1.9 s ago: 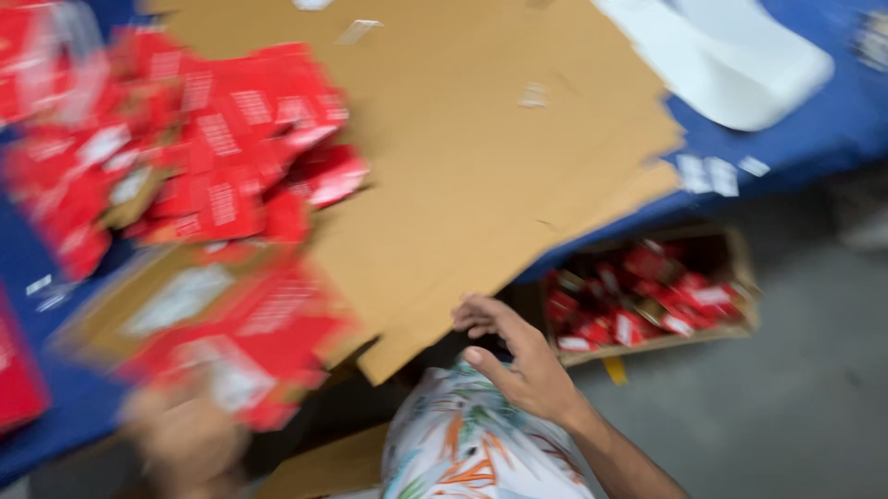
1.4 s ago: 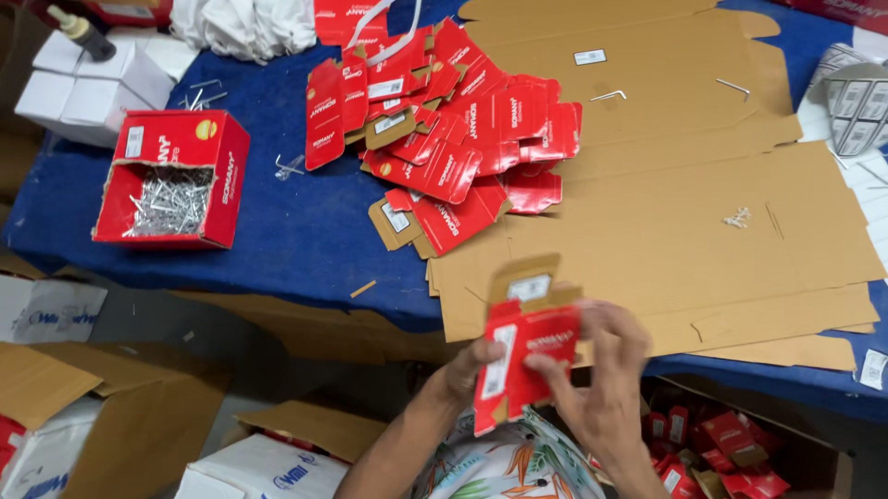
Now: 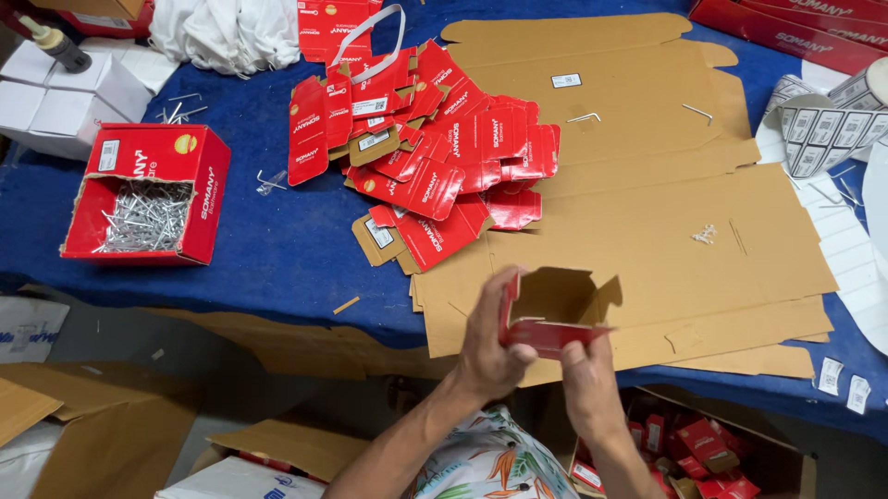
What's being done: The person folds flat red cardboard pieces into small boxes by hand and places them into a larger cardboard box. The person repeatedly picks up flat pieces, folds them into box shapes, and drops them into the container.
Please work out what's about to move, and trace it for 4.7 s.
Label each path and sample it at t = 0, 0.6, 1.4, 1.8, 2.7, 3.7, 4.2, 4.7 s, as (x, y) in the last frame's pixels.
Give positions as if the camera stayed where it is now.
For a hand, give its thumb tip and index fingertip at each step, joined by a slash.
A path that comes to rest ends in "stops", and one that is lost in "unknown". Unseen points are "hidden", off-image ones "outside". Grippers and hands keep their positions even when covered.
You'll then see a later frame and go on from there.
small red cardboard box: (558, 313) (579, 329) (557, 335) (557, 345) (528, 333) (542, 362) (788, 470) hidden
left hand: (531, 351)/(514, 266) (563, 347)/(543, 304) (542, 341)/(533, 304) (542, 350)/(539, 311) (470, 326)/(510, 296) (480, 340)/(518, 320) (542, 334)/(553, 332) (520, 326)/(522, 327)
right hand: (580, 335)/(575, 304) (609, 330)/(586, 291) (572, 328)/(573, 312) (617, 341)/(577, 319) (582, 359)/(574, 338) (562, 393)/(557, 353) (762, 491)/(801, 477) (603, 426)/(612, 411)

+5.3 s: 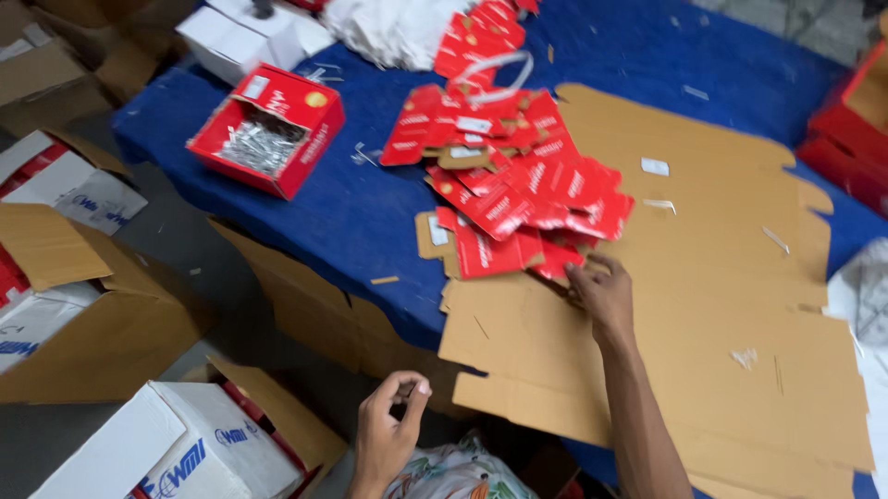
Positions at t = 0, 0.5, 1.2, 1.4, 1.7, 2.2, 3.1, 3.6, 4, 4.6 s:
small red cardboard box: (558, 259) (570, 351) (477, 395) (521, 404) (527, 401) (565, 401) (540, 381) (535, 384) (537, 379) (563, 363)
left hand: (427, 377)/(425, 377) (459, 420)/(463, 316) (486, 408)/(522, 380) (485, 365)/(530, 368) (522, 458)/(511, 320) (553, 405)/(544, 359) (531, 360)/(536, 350) (524, 350)/(530, 351) (514, 332)/(531, 338) (542, 339)/(556, 335)
right hand: (571, 262)/(592, 254) (614, 421)/(623, 400) (500, 425)/(524, 385) (564, 390)/(551, 380) (536, 368)/(517, 365) (590, 415)/(595, 381) (600, 401)/(573, 380) (537, 385)/(550, 372) (510, 414)/(557, 357) (562, 391)/(625, 380)

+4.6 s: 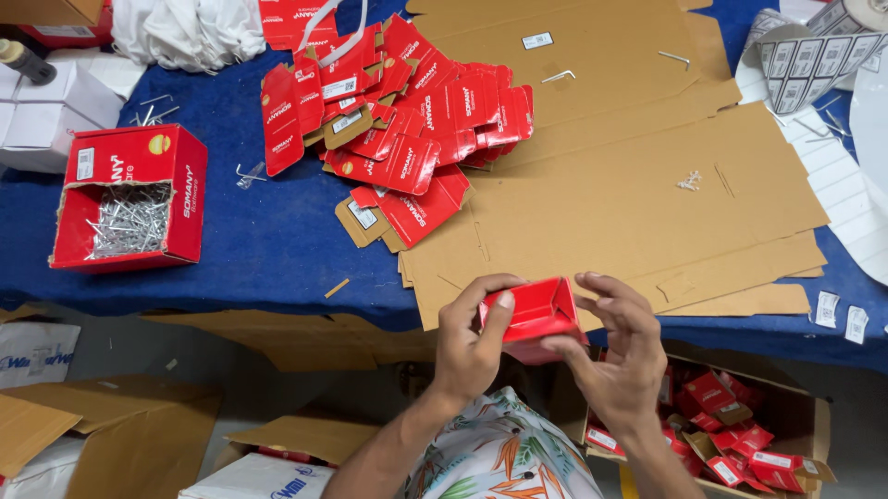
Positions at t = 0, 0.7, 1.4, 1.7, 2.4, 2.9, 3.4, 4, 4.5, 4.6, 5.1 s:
small red cardboard box: (534, 316) (601, 376) (599, 383) (597, 383) (533, 344) (560, 360) (696, 376) hidden hidden hidden hidden
small red cardboard box: (413, 208) (413, 208) (413, 208) (413, 208) (413, 208) (413, 208) (413, 208) (413, 208) (413, 208) (413, 208) (469, 269)
left hand: (508, 298)/(521, 287) (526, 333)/(539, 314) (501, 321)/(537, 314) (531, 337)/(535, 287) (533, 372)/(505, 323) (546, 391)/(573, 358) (498, 364)/(490, 327) (517, 339)/(512, 324) (505, 378)/(493, 361) (480, 388)/(468, 374) (455, 413)/(429, 353)
right hand: (547, 337)/(599, 301) (688, 414)/(641, 368) (723, 407)/(652, 382) (696, 417)/(632, 394) (648, 331)/(626, 312) (564, 395)/(576, 329) (727, 371)/(731, 340) (588, 407)/(600, 390) (509, 243)/(511, 229) (482, 207)/(482, 206) (543, 280)/(543, 288)

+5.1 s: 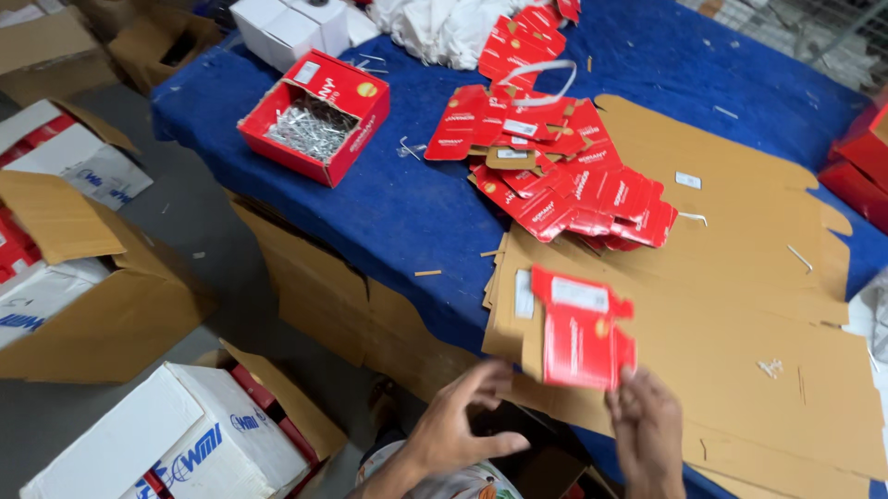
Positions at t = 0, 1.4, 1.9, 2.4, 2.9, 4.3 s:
small red cardboard box: (576, 330) (593, 430) (584, 424) (635, 433) (647, 425) (627, 413)
left hand: (513, 447)/(506, 381) (596, 399)/(606, 411) (588, 496)/(568, 352) (605, 448)/(586, 389) (621, 443)/(623, 390) (595, 354)/(606, 366)
right hand: (625, 378)/(621, 386) (598, 457)/(633, 390) (585, 410)/(561, 394) (652, 452)/(638, 409) (633, 418)/(640, 408) (582, 442)/(624, 397)

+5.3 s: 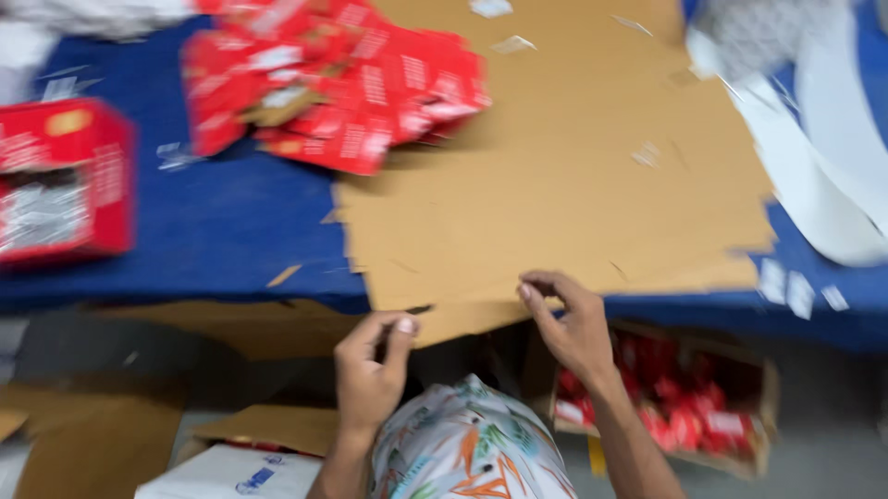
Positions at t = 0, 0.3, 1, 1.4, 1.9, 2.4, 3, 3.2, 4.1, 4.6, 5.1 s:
small red cardboard box: (327, 143) (327, 143) (478, 326) (473, 358) (480, 335) (464, 317) (455, 345) (470, 347) (461, 356) (442, 345) (714, 364)
left hand: (402, 322)/(407, 323) (319, 352)/(328, 352) (460, 395)/(401, 261) (475, 373)/(482, 282) (488, 390)/(450, 283) (461, 347)/(434, 289) (439, 334)/(439, 309) (465, 376)/(449, 318) (416, 348)/(450, 332) (389, 303)/(428, 304) (376, 270)/(383, 264)
right hand: (530, 289)/(534, 275) (410, 137)/(411, 146) (540, 280)/(531, 298) (502, 343)/(501, 283) (493, 295)/(479, 296) (484, 341)/(498, 293) (516, 331)/(485, 308) (490, 323)/(495, 314) (471, 342)/(489, 324) (458, 364)/(464, 311) (715, 409)/(759, 418)

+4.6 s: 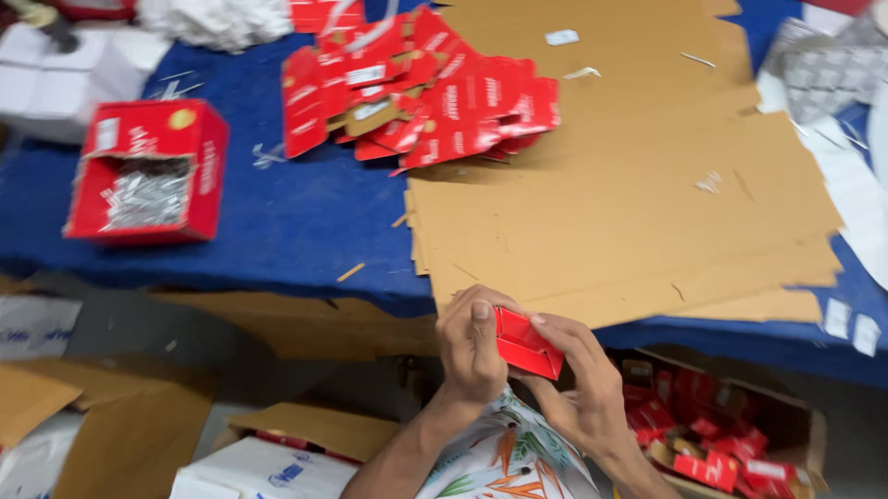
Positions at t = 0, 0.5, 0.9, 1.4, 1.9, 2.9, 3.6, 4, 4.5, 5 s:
small red cardboard box: (527, 344) (771, 419) hidden hidden hidden hidden hidden hidden hidden hidden
small red cardboard box: (450, 144) (450, 144) (450, 144) (453, 149) (435, 303) (486, 323) (524, 344) (513, 339) (504, 347) (726, 375)
left hand: (483, 298)/(511, 306) (455, 272)/(461, 268) (442, 298)/(448, 299) (386, 324)/(393, 326) (476, 347)/(433, 252) (484, 326)/(463, 285) (513, 361)/(511, 318) (503, 319)/(506, 310) (470, 311)/(494, 314) (462, 288)/(471, 266)
right hand: (526, 369)/(541, 319) (773, 464)/(823, 480) (592, 366)/(595, 353) (487, 156)/(478, 115) (498, 343)/(490, 304) (550, 328)/(531, 291) (546, 326)/(549, 316) (591, 336)/(552, 320) (515, 333)/(523, 314) (779, 438)/(795, 402)

